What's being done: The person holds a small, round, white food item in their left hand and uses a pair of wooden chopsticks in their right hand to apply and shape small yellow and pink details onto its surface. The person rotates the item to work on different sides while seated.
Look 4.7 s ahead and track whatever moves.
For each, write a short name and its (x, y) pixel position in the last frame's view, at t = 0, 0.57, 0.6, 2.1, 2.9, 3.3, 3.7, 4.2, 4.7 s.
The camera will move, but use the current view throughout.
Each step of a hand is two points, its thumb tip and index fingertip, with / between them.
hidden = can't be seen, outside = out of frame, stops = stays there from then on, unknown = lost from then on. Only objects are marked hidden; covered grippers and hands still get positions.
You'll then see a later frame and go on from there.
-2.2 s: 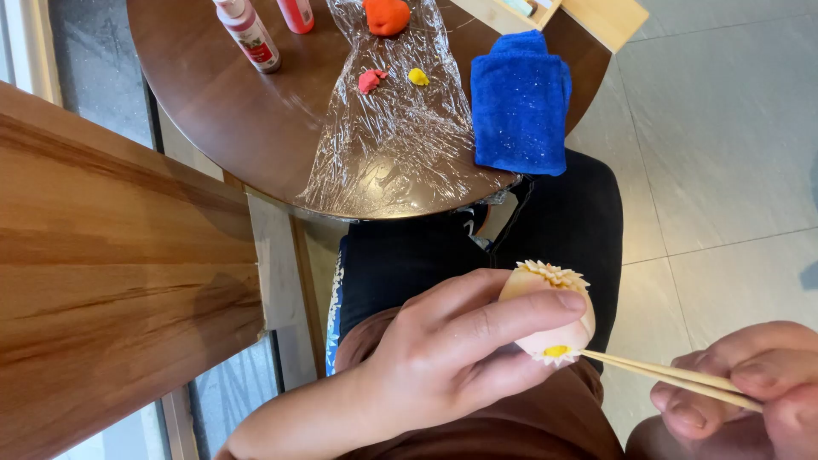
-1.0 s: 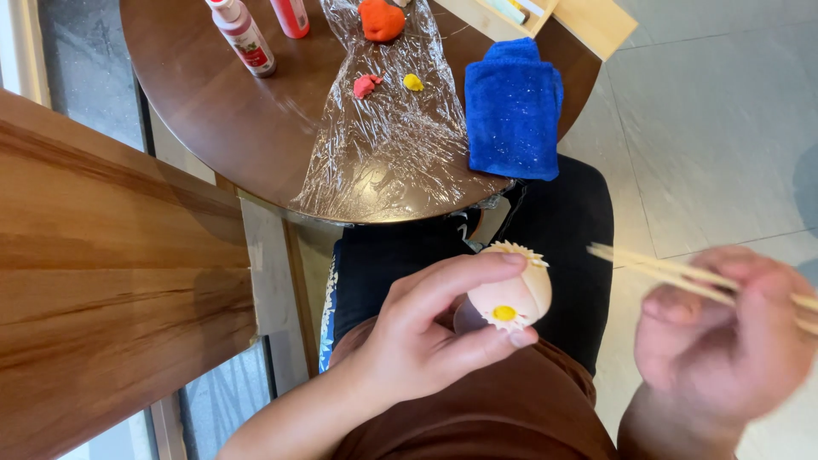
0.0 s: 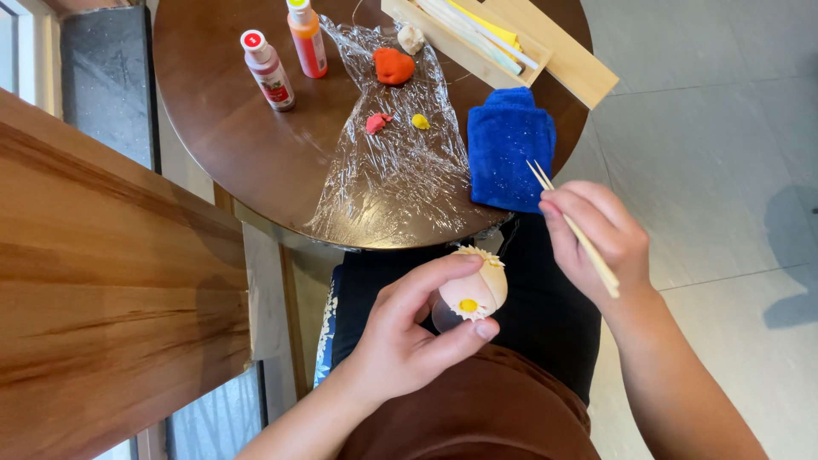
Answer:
round white pastry with flower decorations on a clear holder: (473, 284) (526, 315) (528, 317) (541, 339) (540, 335) stops
pair of wooden chopsticks: (574, 229) (685, 378) (685, 379) (677, 373) (680, 374) (677, 366) (677, 368) (680, 379) (677, 389)
left hand: (490, 328)/(474, 264) (539, 366)/(542, 304) (541, 368)/(546, 306) (545, 386)/(566, 329) (546, 382)/(565, 324) (544, 380)/(564, 322) (545, 380)/(563, 326) stops
right hand: (547, 201)/(544, 201) (780, 377)/(725, 368) (774, 375)/(722, 365) (740, 362)/(694, 353) (735, 363)/(687, 355) (726, 354)/(679, 351) (728, 354)/(681, 351) (737, 366)/(687, 365) (718, 394)/(700, 380)

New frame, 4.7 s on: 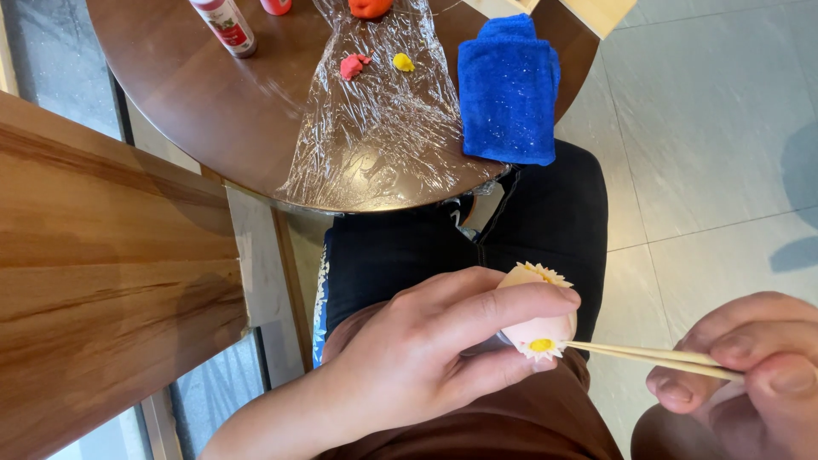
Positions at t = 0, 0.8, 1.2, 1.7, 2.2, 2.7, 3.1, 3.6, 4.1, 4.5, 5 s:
round white pastry with flower decorations on a clear holder: (537, 313) (536, 307) (531, 302) (461, 238) (454, 248) (455, 247) (452, 253) (472, 264) (523, 308) (534, 316) (530, 320)
pair of wooden chopsticks: (693, 363) (694, 367) (700, 360) (716, 292) (715, 285) (716, 281) (716, 280) (721, 284) (696, 349) (689, 352) (678, 346)
left hand: (542, 360)/(568, 302) (542, 352)/(564, 293) (542, 352)/(558, 289) (480, 283)/(461, 218) (479, 291)/(452, 235) (472, 297)/(442, 229) (479, 338)/(442, 230) (494, 333)/(476, 241) (529, 359)/(554, 296) (538, 367)/(570, 304) (530, 366)/(564, 308)
right hand: (740, 369)/(720, 354) (763, 371)/(727, 364) (792, 353)/(741, 354) (769, 280)/(728, 274) (753, 274)/(723, 265) (753, 269)/(719, 265) (754, 269)/(716, 262) (773, 275)/(735, 270) (778, 343)/(723, 333) (764, 346)/(711, 334) (738, 338)/(692, 332)

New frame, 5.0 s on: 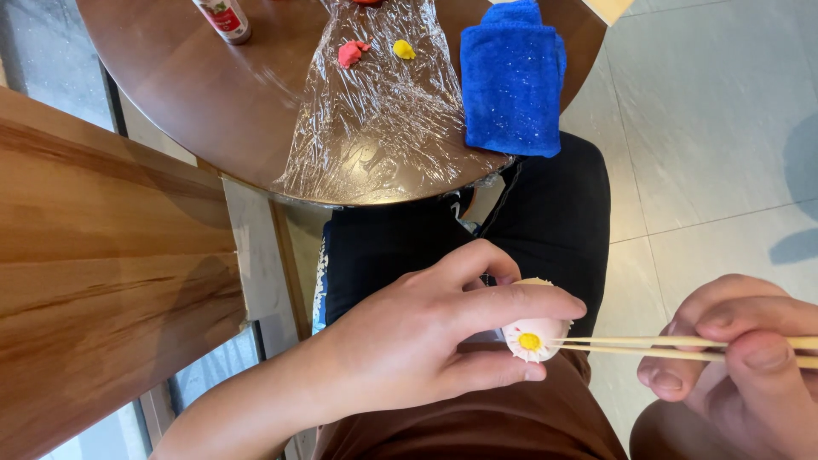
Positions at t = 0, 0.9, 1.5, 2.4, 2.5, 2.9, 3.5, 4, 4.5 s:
right hand: (751, 340)/(702, 334) (737, 338)/(690, 332) (735, 335)/(688, 327) (732, 331)/(686, 333) (731, 330)/(682, 329) (717, 329)/(671, 328) (716, 328)/(672, 330) (718, 332)/(673, 340) (730, 342)/(685, 352)

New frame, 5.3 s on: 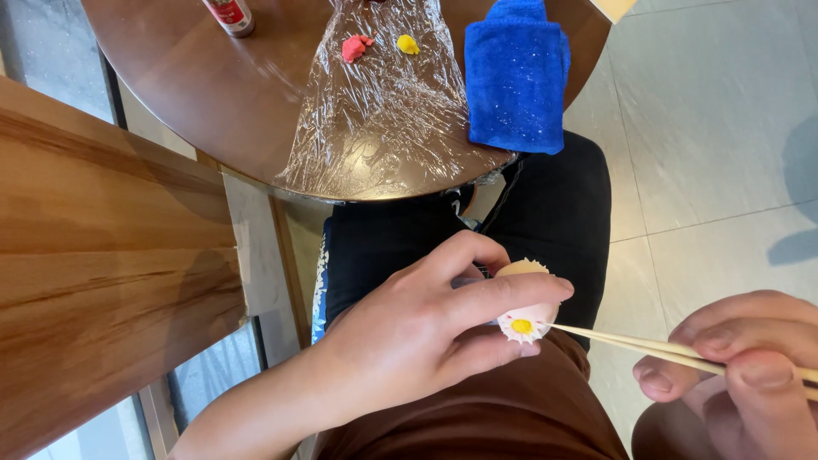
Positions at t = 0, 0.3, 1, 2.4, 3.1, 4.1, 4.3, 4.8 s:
round white pastry with flower decorations on a clear holder: (527, 302) (524, 296) (523, 293) (456, 223) (443, 194) (579, 232) (598, 241) (610, 240)
pair of wooden chopsticks: (684, 355) (682, 349) (681, 345) (624, 138) (603, 176) (789, 310) (769, 343) (790, 353)
left hand: (522, 343)/(562, 291) (521, 338)/(558, 285) (523, 338)/(556, 283) (479, 283)/(459, 192) (471, 245)/(435, 164) (595, 303)/(562, 197) (601, 311)/(578, 208) (623, 322)/(579, 213)
right hand: (757, 353)/(703, 348) (748, 349)/(697, 349) (751, 339)/(696, 332) (623, 114)/(606, 116) (572, 147)/(573, 140) outside outside outside

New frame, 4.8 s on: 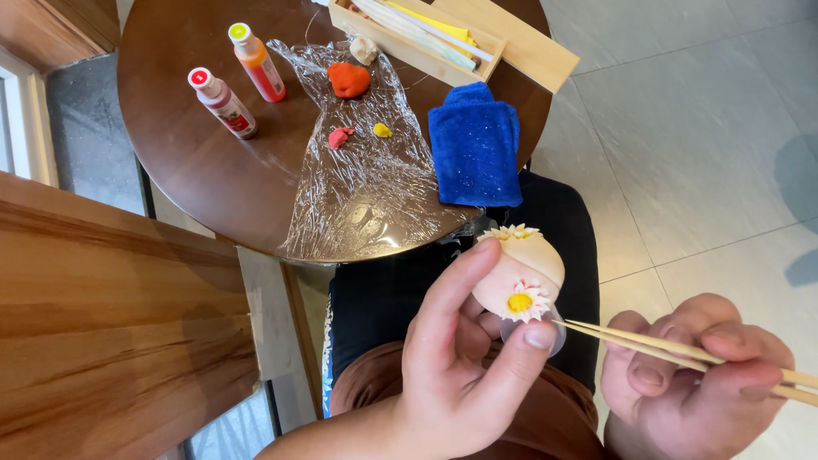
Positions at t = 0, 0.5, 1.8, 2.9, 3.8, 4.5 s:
pair of wooden chopsticks: (690, 356) (687, 360) (681, 355) (674, 348) stops
left hand: (540, 340)/(491, 256) (544, 341)/(495, 259) (543, 341)/(498, 260) (537, 341)/(485, 259) (535, 343)/(484, 263) (533, 335)/(486, 274)
right hand: (769, 375)/(715, 349) (766, 384)/(714, 345) (762, 382)/(706, 342) (720, 347)/(678, 332) (703, 338)/(666, 329) (701, 336)/(669, 339)

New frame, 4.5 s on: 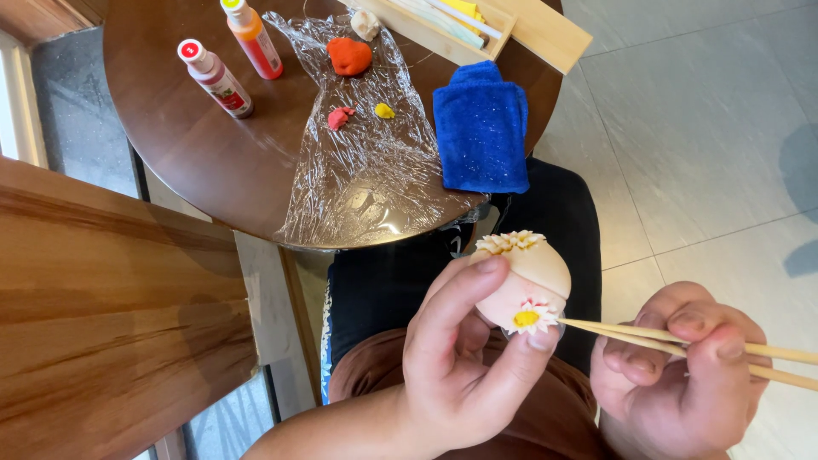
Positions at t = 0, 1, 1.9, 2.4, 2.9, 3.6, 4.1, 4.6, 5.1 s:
round white pastry with flower decorations on a clear holder: (523, 282) (510, 277) (509, 274) (456, 228) (378, 186) (373, 193) (377, 196) (380, 201) (450, 298)
pair of wooden chopsticks: (690, 346) (697, 357) (678, 350) (682, 331) (657, 301) (653, 294) (654, 293) (651, 297) (647, 341)
left hand: (543, 335)/(496, 271) (534, 334)/(485, 262) (533, 333)/(483, 261) (474, 270)/(441, 220) (385, 208)/(378, 184) (385, 227)/(317, 117) (402, 234)/(354, 138) (385, 211)/(374, 158) (403, 305)/(466, 232)
right hand: (718, 337)/(685, 340) (758, 355)/(717, 346) (725, 344)/(686, 339) (728, 332)/(699, 320) (692, 290)/(659, 283) (675, 283)/(646, 274) (674, 281)/(646, 273) (663, 284)/(633, 276) (701, 334)/(658, 325)

